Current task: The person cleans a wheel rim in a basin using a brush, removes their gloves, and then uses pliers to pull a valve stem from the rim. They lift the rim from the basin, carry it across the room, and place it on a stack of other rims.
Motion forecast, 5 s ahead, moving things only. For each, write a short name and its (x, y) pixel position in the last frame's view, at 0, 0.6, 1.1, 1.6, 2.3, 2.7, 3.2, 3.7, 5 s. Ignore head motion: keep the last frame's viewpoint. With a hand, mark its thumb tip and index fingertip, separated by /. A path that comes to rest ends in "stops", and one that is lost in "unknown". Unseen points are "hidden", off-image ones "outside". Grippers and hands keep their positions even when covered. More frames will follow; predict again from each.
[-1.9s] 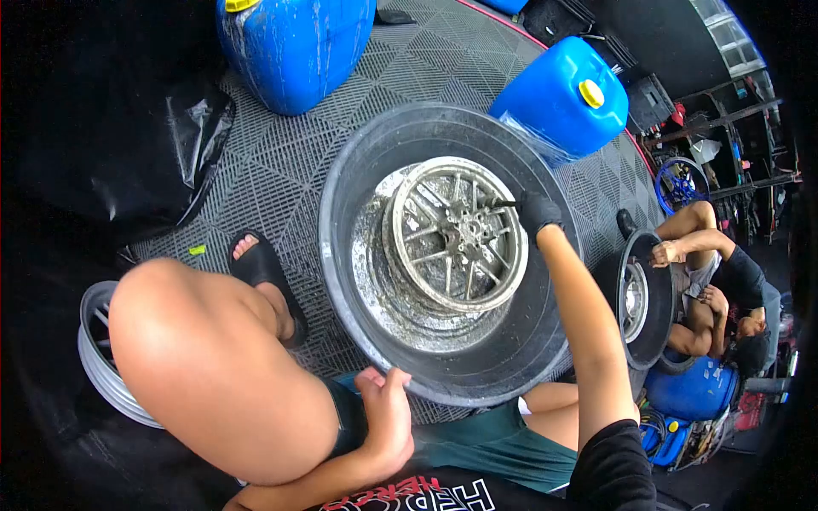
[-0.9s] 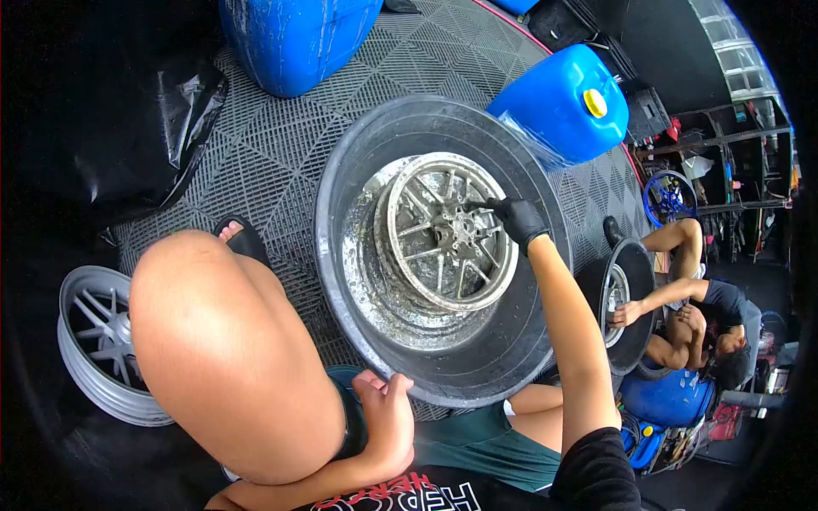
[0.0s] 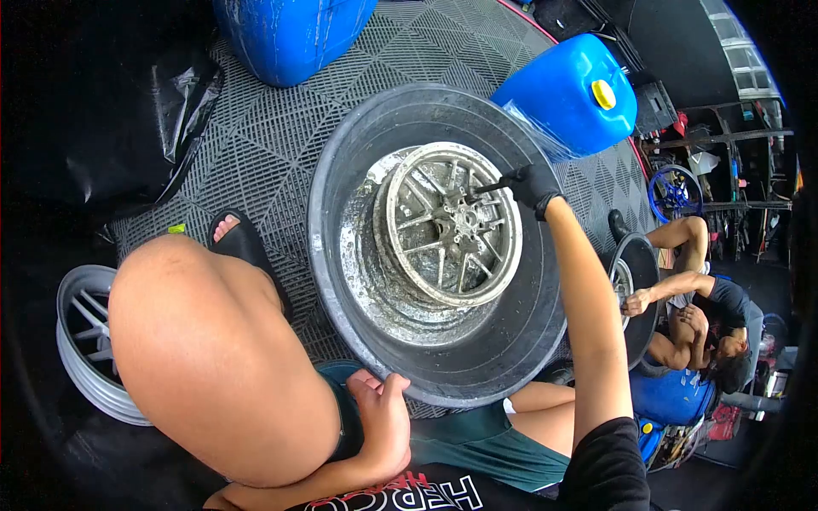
black-handled cleaning brush: (491, 188) (494, 191) (467, 168) (465, 175) (463, 166) (454, 179) (459, 195) (498, 193) (487, 208)
right hand: (504, 182)/(504, 179) (504, 191)/(503, 189) (489, 168)/(485, 167) (481, 175)/(475, 171) (483, 158)/(474, 161) (463, 182)/(471, 180) (473, 199)/(483, 202) (502, 195)/(517, 196) (481, 220)/(500, 222)

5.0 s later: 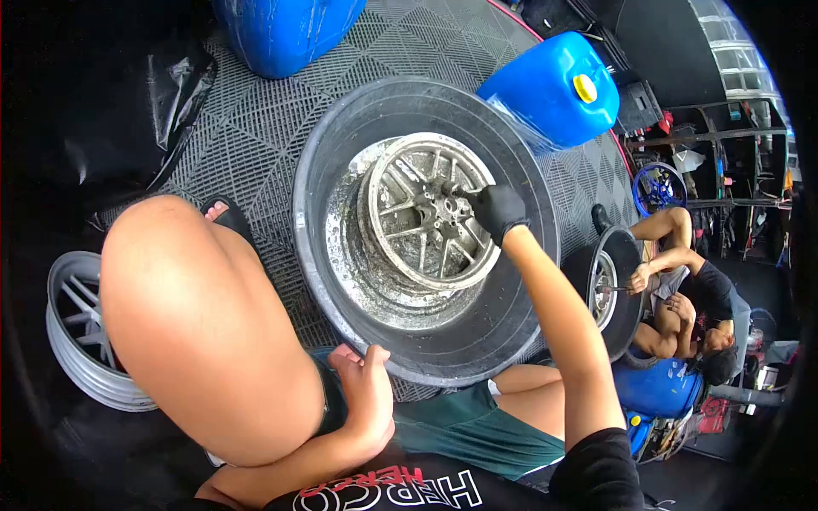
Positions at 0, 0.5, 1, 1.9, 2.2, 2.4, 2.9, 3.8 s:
black-handled cleaning brush: (468, 193) (498, 183) (475, 180) (418, 214) (455, 269) (494, 265) (494, 204) (498, 176)
right hand: (462, 204)/(481, 206) (497, 187)/(508, 193) (471, 181)/(485, 182) (429, 222)/(443, 232) (472, 273)/(480, 269) (506, 268)/(515, 264) (500, 207)/(510, 212) (511, 176)/(519, 178)

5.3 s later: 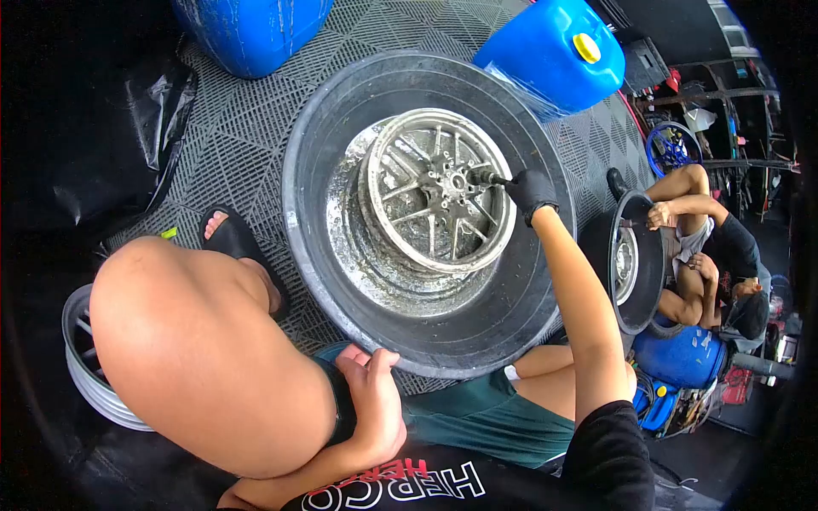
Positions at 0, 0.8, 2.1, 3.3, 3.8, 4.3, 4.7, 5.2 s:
black-handled cleaning brush: (498, 180) (509, 160) (492, 222) (493, 181) (487, 178) (510, 166) (489, 178) (500, 162)
right hand: (506, 183)/(514, 184) (518, 165)/(529, 167) (497, 229)/(504, 234) (496, 182)/(514, 189) (486, 182)/(502, 174) (514, 163)/(527, 156) (487, 177)/(505, 177) (498, 164)/(521, 154)

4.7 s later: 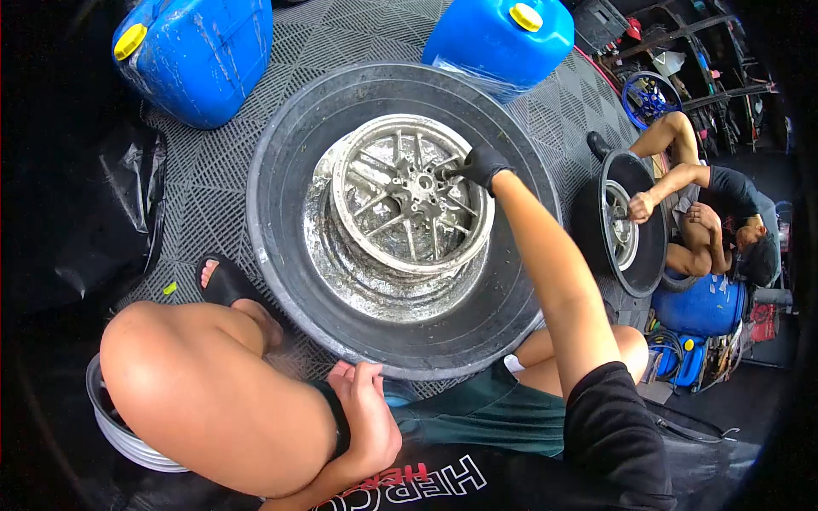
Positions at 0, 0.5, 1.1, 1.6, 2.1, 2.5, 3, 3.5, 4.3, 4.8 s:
black-handled cleaning brush: (455, 171) (458, 154) (455, 171) (465, 165) (462, 169) (462, 166) (420, 154) (430, 148) (449, 144) (450, 174)
right hand: (452, 171)/(471, 167) (456, 157)/(478, 140) (460, 170)/(482, 166) (473, 163)/(497, 160) (457, 172)/(476, 169) (466, 164)/(484, 159) (420, 159)/(438, 146) (437, 143)/(455, 129) (456, 143)/(481, 131) (448, 176)/(465, 174)

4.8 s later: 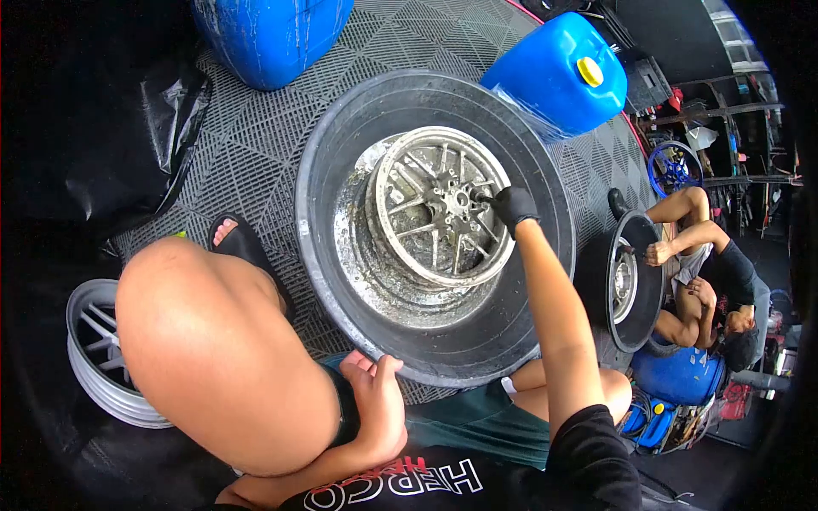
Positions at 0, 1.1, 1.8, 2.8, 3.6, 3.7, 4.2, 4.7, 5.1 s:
black-handled cleaning brush: (486, 198) (455, 177) (449, 179) (549, 226) (612, 260) (589, 249) (547, 245) (535, 230) (514, 250)
left hand: (395, 361)/(370, 350) (389, 364)/(368, 355) (395, 363)/(372, 352) (392, 350)/(360, 350) (513, 418)/(502, 400) (582, 406)/(569, 376) (426, 84)/(385, 90) (500, 62)/(385, 109) (484, 117)/(426, 107)
right hand: (484, 199)/(499, 201) (454, 174)/(479, 169) (446, 180)/(470, 178) (573, 246)/(570, 229) (624, 276)/(628, 257) (603, 263)/(608, 242) (550, 262)/(549, 247) (544, 258)/(540, 239) (523, 268)/(515, 250)

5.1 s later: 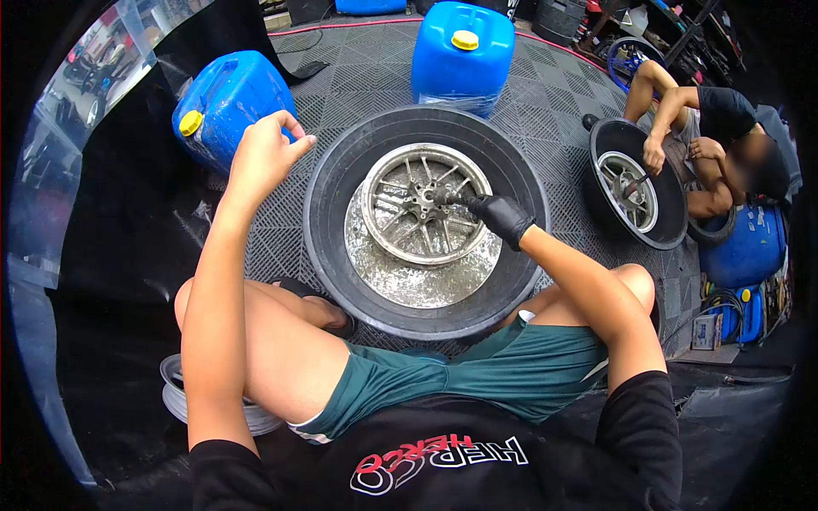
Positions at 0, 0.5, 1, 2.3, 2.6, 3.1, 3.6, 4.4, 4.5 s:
black-handled cleaning brush: (460, 199) (463, 197) (466, 208) (463, 211) (462, 211) (462, 215) (462, 216) (460, 214) (466, 211)
left hand: (313, 137)/(293, 148) (322, 119)/(309, 145) (318, 113)/(300, 136) (325, 120)/(308, 142) stops
right hand: (475, 209)/(462, 199) (478, 211)/(461, 195) (476, 217)/(470, 213) (469, 222)/(471, 219) (469, 223)/(466, 217) (470, 224)/(459, 215) (469, 225)/(460, 217) (470, 223)/(463, 217) (472, 217)/(467, 213)

